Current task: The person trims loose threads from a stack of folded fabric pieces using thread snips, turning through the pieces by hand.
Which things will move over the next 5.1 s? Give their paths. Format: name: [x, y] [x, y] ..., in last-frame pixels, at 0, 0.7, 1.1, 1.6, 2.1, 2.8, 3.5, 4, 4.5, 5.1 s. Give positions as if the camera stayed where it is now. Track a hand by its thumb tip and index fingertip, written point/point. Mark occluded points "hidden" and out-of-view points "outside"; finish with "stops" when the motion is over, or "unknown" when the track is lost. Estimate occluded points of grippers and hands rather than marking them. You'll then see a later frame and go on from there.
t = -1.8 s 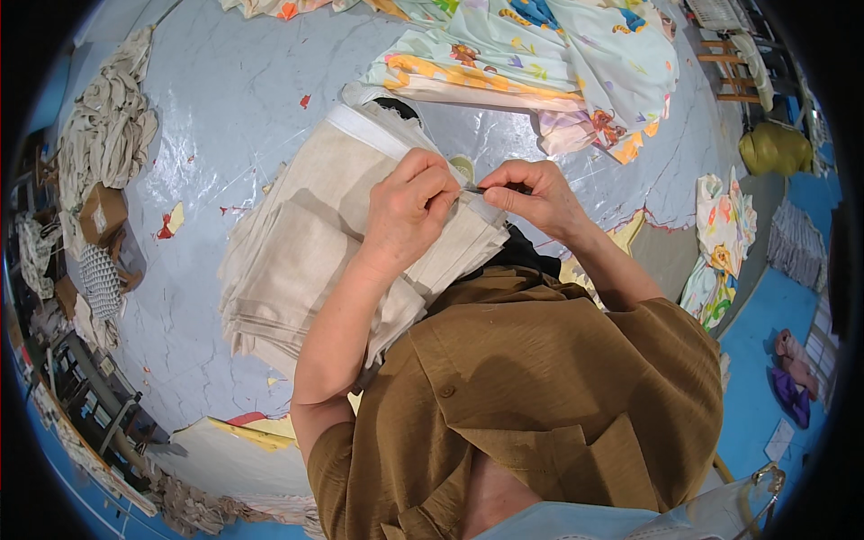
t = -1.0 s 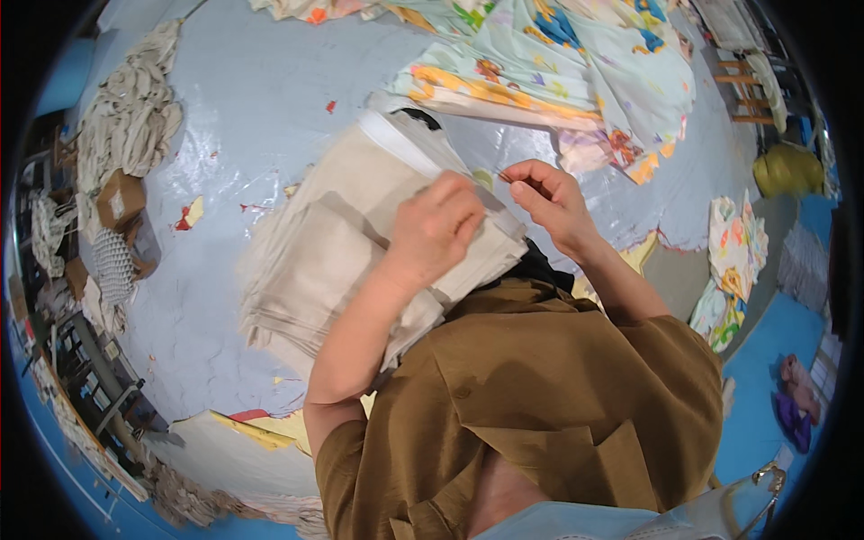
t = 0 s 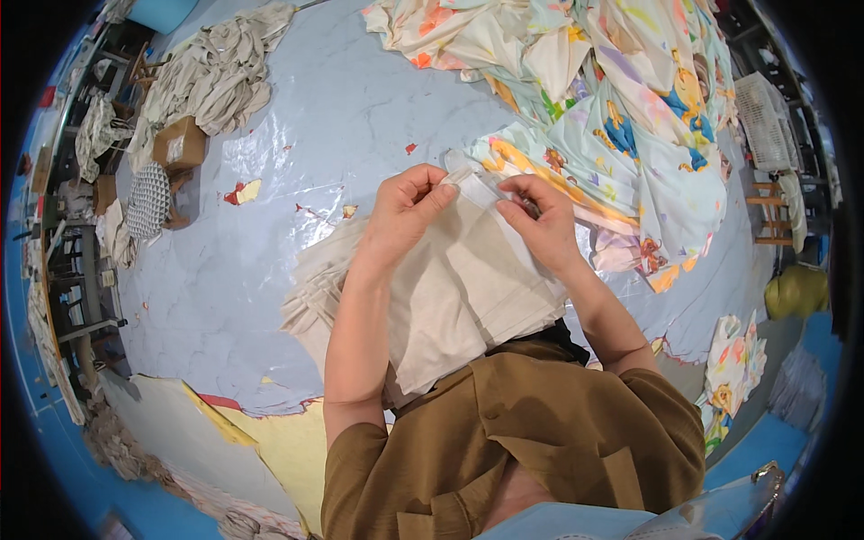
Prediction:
black thread snips: [524, 204] [499, 172] [511, 176] [503, 164] [490, 197] [470, 192] [470, 195] [478, 186] [547, 243] [439, 382]
beige fabric piece with white strip: [466, 263] [472, 266] [471, 263] [471, 267] [461, 268] [458, 270] [458, 274] [459, 273] [447, 283] [397, 302]
left hand: [454, 192]/[459, 189] [457, 192]/[457, 191] [446, 181]/[448, 183] [447, 186]/[449, 186] [422, 179]/[424, 183] [435, 186]/[437, 182] [434, 191]/[440, 187] [435, 189]/[441, 187] [405, 221]/[410, 209] [321, 263]/[323, 262]
right hand: [500, 204]/[504, 190] [478, 185]/[485, 194] [494, 180]/[493, 177] [478, 169]/[480, 173] [477, 201]/[478, 187] [455, 197]/[457, 188] [454, 200]/[454, 194] [460, 197]/[461, 189] [531, 263]/[539, 249] [442, 381]/[426, 373]

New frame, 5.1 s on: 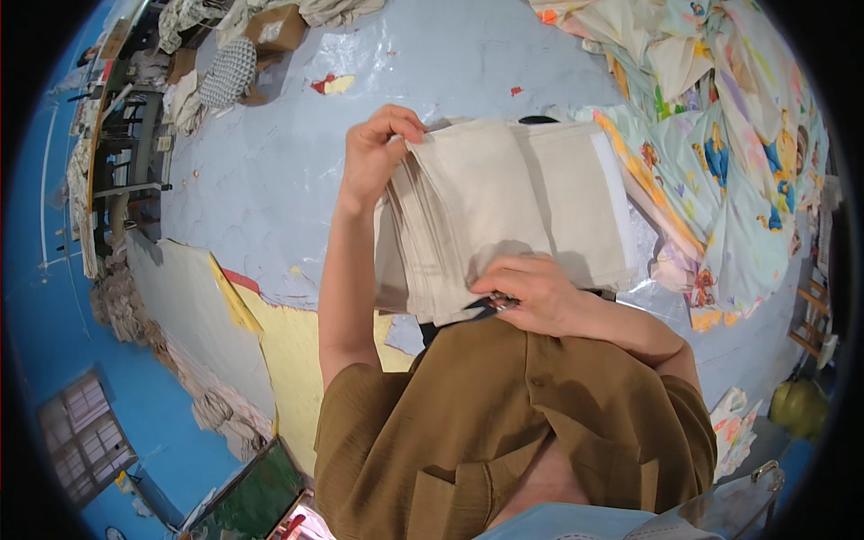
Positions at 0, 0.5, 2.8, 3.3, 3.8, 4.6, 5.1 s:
black thread snips: [491, 304] [548, 255] [494, 296] [570, 244] [606, 229] [489, 298] [487, 301]
beige fabric piece with white strip: [479, 205] [488, 205] hidden [497, 201] [497, 202] [498, 194] [499, 193]
left hand: [409, 145]/[414, 142] [394, 139]/[400, 132] unknown
right hand: [494, 304]/[483, 289] [524, 264]/[512, 259] [497, 302]/[500, 289] [558, 253]/[558, 237] [605, 238]/[603, 223] [485, 311]/[485, 289] [478, 312]/[480, 300]

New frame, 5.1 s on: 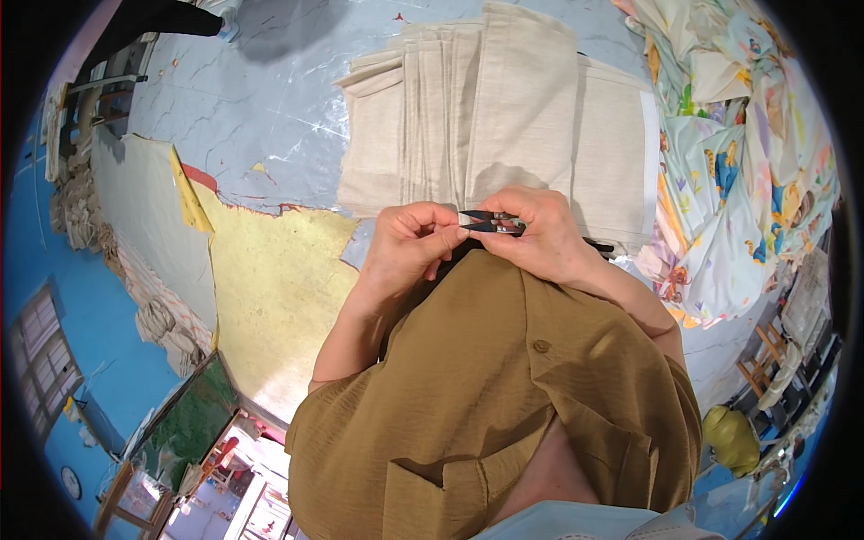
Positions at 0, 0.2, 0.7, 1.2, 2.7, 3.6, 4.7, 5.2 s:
black thread snips: [494, 221] [496, 219] [596, 222] [663, 202] [671, 118] [665, 106] stops
beige fabric piece with white strip: [527, 111] [523, 114] [526, 127] [531, 64] [557, 148] stops
left hand: [463, 228]/[464, 228] [465, 230]/[464, 230] [457, 231]/[453, 238] [607, 144]/[615, 133] [630, 85]/[630, 77] [643, 86]/[647, 80] stops
right hand: [481, 232]/[486, 219] [487, 229]/[492, 221] [566, 221]/[570, 224] [654, 188]/[656, 181] [663, 109]/[663, 103] [654, 103]/[658, 93] [654, 104]/[658, 97] [653, 103]/[653, 99]

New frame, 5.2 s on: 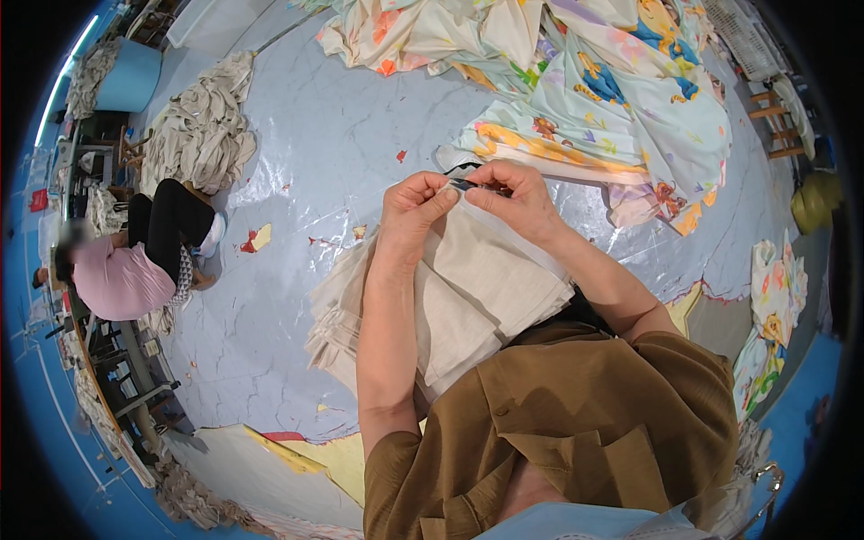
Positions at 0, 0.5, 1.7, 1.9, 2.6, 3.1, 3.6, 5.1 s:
black thread snips: [482, 186] [480, 187] [487, 191] [487, 190] [497, 186] [487, 186] [486, 186] [596, 252]
left hand: [457, 191]/[454, 184] [456, 191]/[453, 185] [457, 191]/[454, 185] [457, 192]/[454, 186] [457, 189]/[454, 183] [460, 192]/[457, 186] [458, 195]/[457, 187] [550, 284]/[554, 263]
right hand: [471, 196]/[470, 187] [470, 197]/[466, 187] [476, 202]/[476, 191] [476, 199]/[475, 192] [480, 195]/[479, 184] [478, 196]/[477, 185] [474, 195]/[475, 184] [577, 269]/[573, 261]

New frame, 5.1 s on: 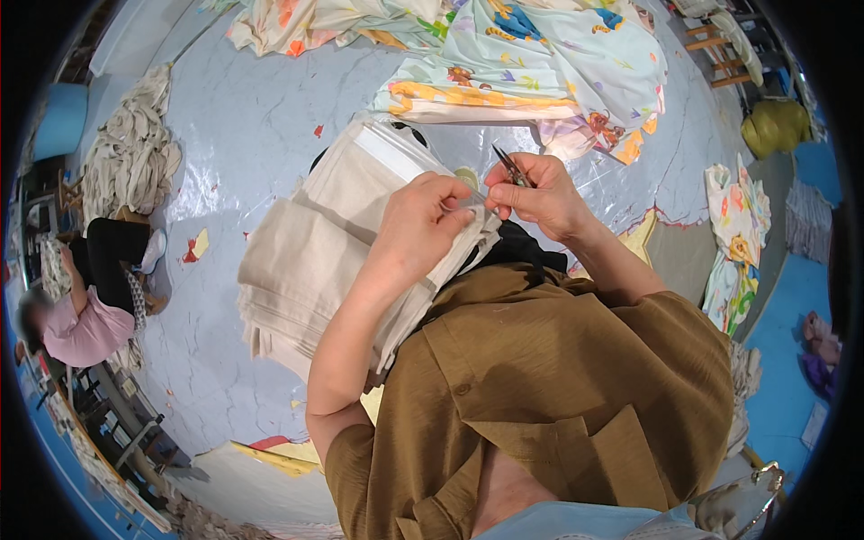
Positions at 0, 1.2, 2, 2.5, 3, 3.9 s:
black thread snips: [513, 170] [496, 191] [519, 202] [510, 205] [510, 206] [515, 174]
left hand: [467, 214]/[468, 192] [464, 212]/[458, 211] stops
right hand: [494, 192]/[490, 186] [481, 194]/[480, 188] [508, 214]/[504, 206] [501, 219]/[497, 213] [499, 221]/[498, 215] [495, 187]/[499, 182]

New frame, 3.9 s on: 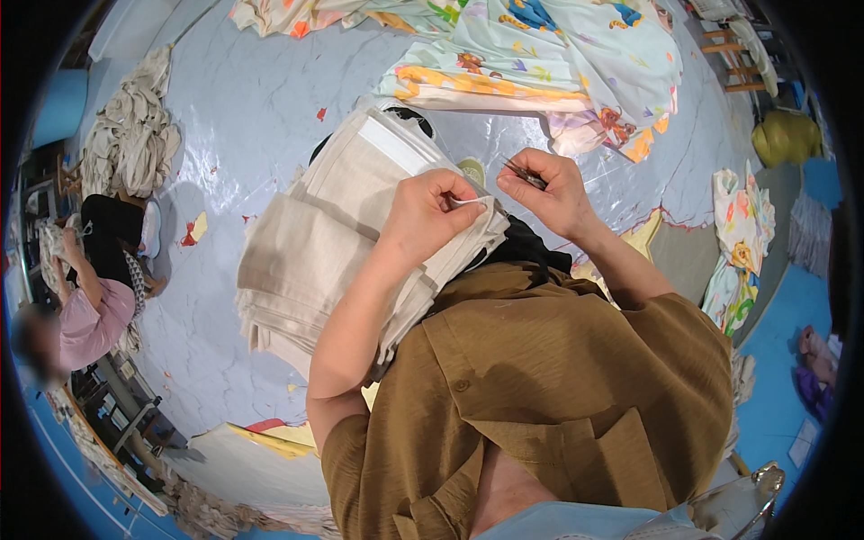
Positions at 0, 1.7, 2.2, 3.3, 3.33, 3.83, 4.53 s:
black thread snips: [525, 175] [516, 196] [516, 196] [529, 184] [527, 187] [447, 286] [394, 361]
beige fabric piece with white strip: [370, 185] hidden [372, 186] [372, 184] [372, 184] [387, 221] [329, 288]
right hand: [503, 188]/[508, 183] [509, 208]/[510, 197] [510, 209]/[510, 196] [512, 193]/[507, 178] [508, 200]/[503, 183] [437, 301]/[432, 286] [403, 359]/[389, 357]

